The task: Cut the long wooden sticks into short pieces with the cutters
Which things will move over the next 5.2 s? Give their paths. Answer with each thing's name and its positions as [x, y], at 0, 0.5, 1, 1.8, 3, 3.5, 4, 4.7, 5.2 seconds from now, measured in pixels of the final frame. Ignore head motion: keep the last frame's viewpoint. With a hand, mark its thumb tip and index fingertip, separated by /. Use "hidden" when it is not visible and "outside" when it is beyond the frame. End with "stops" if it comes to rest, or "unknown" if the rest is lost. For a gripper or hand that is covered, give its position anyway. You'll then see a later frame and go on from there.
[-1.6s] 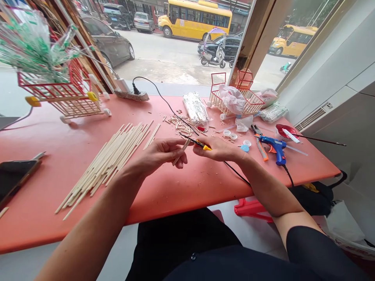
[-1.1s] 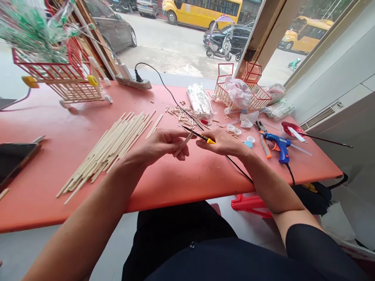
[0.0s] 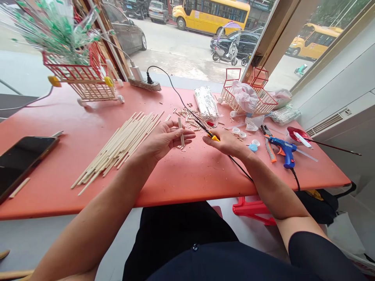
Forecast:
yellow-handled cutters: [211, 134] [231, 117] [294, 91] [321, 146] [267, 165] [264, 162] [319, 178] [309, 168] [307, 167]
short wooden stick: [182, 132] [179, 130] [179, 131] [183, 134] [183, 135] [184, 135] [184, 133] [177, 127] [192, 137]
short wooden stick: [180, 132] [178, 130] [179, 130] [182, 134] [183, 135] [184, 134] [183, 133] [177, 127] [191, 137]
left hand: [189, 129]/[182, 128] [187, 128]/[181, 126] [184, 129]/[184, 127] [187, 133]/[188, 130] [188, 133]/[188, 130] [191, 133]/[189, 130] [190, 133]/[189, 129] [182, 123]/[179, 123] [200, 135]/[193, 137]
right hand: [199, 138]/[212, 142] [220, 115]/[215, 121] [297, 86]/[248, 95] [303, 144]/[295, 139] [255, 167]/[265, 162] [255, 164]/[261, 158] [304, 176]/[318, 183] [309, 164]/[312, 168] [209, 129]/[210, 132]

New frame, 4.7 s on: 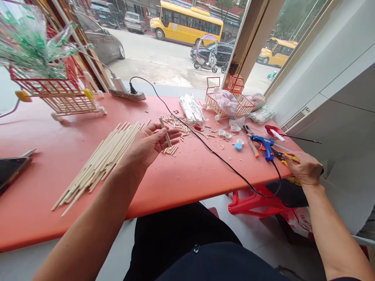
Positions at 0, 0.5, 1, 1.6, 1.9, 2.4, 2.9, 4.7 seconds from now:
short wooden stick: [166, 133] [181, 141] [188, 156] [191, 160] stops
short wooden stick: [165, 133] [180, 141] [168, 139] [183, 141] [183, 141] [181, 147] stops
pile of long wooden sticks: [103, 159] [103, 159] [103, 159] [103, 159] [103, 159] [122, 151] [122, 152] [114, 151]
left hand: [170, 129]/[167, 129] [189, 138]/[182, 141] [174, 135]/[167, 140] [187, 133]/[185, 140] [138, 123]/[142, 124] [134, 135]/[141, 135] [134, 138]/[138, 137] [122, 135]/[125, 134]
right hand: [285, 155]/[288, 158] [197, 133]/[198, 136] [184, 145]/[190, 148] [179, 140]/[183, 146] [186, 145]/[189, 149] [185, 150]/[190, 154] stops

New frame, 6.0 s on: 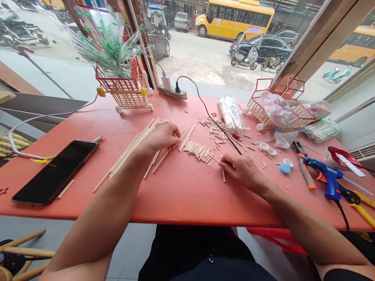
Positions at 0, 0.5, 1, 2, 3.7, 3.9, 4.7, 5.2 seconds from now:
pile of long wooden sticks: [141, 148] [136, 148] [136, 148] [144, 149] [138, 147] [138, 148] [129, 149] [129, 151]
left hand: [176, 144]/[179, 142] [177, 144]/[180, 145] [181, 139]/[175, 144] [149, 137]/[146, 138] [132, 137]/[127, 134] [131, 138]/[130, 136] [170, 131]/[168, 134] [180, 135]/[180, 135]

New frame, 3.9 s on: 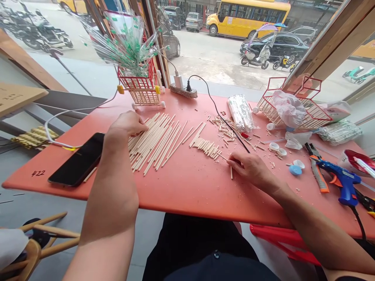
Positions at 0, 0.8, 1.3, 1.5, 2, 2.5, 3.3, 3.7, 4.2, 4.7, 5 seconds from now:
short wooden stick: [224, 158] [224, 157] [225, 159] [224, 159] [235, 167] [223, 163] stops
long wooden stick: hidden hidden hidden hidden [185, 126] [175, 124] [226, 179] [222, 176] [219, 174] [230, 131] [230, 127]
long wooden stick: hidden hidden hidden hidden [182, 130] [175, 126] [232, 171] [228, 169] [225, 168] [234, 133] [233, 137]
left hand: [145, 133]/[144, 131] [181, 128]/[180, 130] [190, 132]/[190, 132] [186, 132]/[187, 133] [190, 128]/[187, 130] [186, 116]/[181, 116] [251, 158]/[240, 162] [246, 159]/[241, 160] [245, 155]/[240, 158] [240, 143]/[235, 152] [243, 146]/[241, 151]
right hand: [229, 161]/[232, 166] [229, 161]/[232, 166] [228, 162]/[233, 167] [228, 163]/[232, 168] [236, 163]/[243, 173] [230, 159]/[229, 158] [241, 144]/[234, 140] [241, 146]/[232, 140] [242, 149]/[232, 144] [239, 150]/[233, 149] [229, 160]/[226, 165]

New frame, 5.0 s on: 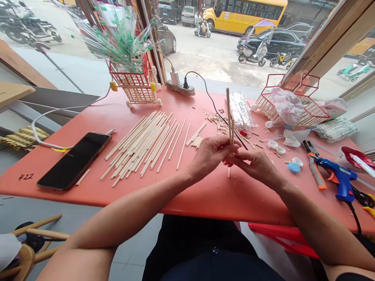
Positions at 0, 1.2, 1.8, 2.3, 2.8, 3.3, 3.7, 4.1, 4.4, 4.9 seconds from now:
long wooden stick: [229, 125] [220, 135] [219, 134] [220, 133] [225, 133] [222, 128] [223, 129] [219, 131] [223, 128] [224, 134]
long wooden stick: [233, 136] [221, 138] [220, 138] [221, 137] [226, 137] [225, 135] [240, 130] [230, 142] [233, 138] [226, 139]
left hand: [243, 145]/[240, 150] [238, 145]/[229, 147] [237, 142]/[228, 146] [238, 143]/[228, 147] [242, 144]/[233, 147] [238, 135]/[234, 138] [224, 124]/[232, 126] [218, 133]/[229, 126] [215, 122]/[220, 111] [237, 143]/[233, 147]
right hand: [228, 159]/[225, 164] [222, 169]/[223, 175] [221, 169]/[223, 170] [221, 169]/[222, 170] [225, 165]/[220, 173] [225, 164]/[218, 171] [235, 151]/[228, 160] [232, 164]/[221, 175] [235, 159]/[225, 170] [227, 165]/[218, 173]

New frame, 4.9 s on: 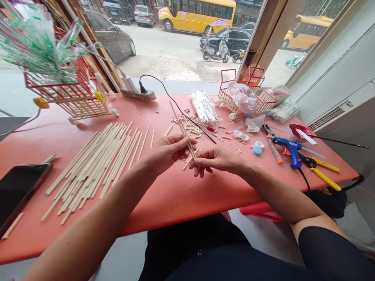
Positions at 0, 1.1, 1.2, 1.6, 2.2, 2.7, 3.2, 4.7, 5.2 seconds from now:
yellow-handled cutters: [313, 164] [313, 164] [313, 164] [313, 164] [313, 164] [313, 164] hidden [364, 178] [298, 168]
long wooden stick: [183, 133] [183, 130] [183, 130] [185, 128] [185, 133] [183, 135] [188, 142] [191, 145] [195, 150]
long wooden stick: [186, 137] [185, 134] [185, 134] [186, 133] [186, 136] [184, 138] [189, 145] [191, 148] [195, 153]
left hand: [195, 138]/[196, 143] [195, 135]/[197, 139] [194, 133]/[196, 137] [194, 134]/[198, 135] [195, 135]/[193, 140] [193, 137]/[189, 140] [197, 140]/[193, 146] [201, 142]/[197, 148] [204, 149]/[201, 154]
right hand: [190, 162]/[188, 171] [189, 162]/[190, 172] [189, 163]/[190, 173] [189, 163]/[190, 174] [183, 171]/[188, 179] [203, 161]/[202, 170] unknown

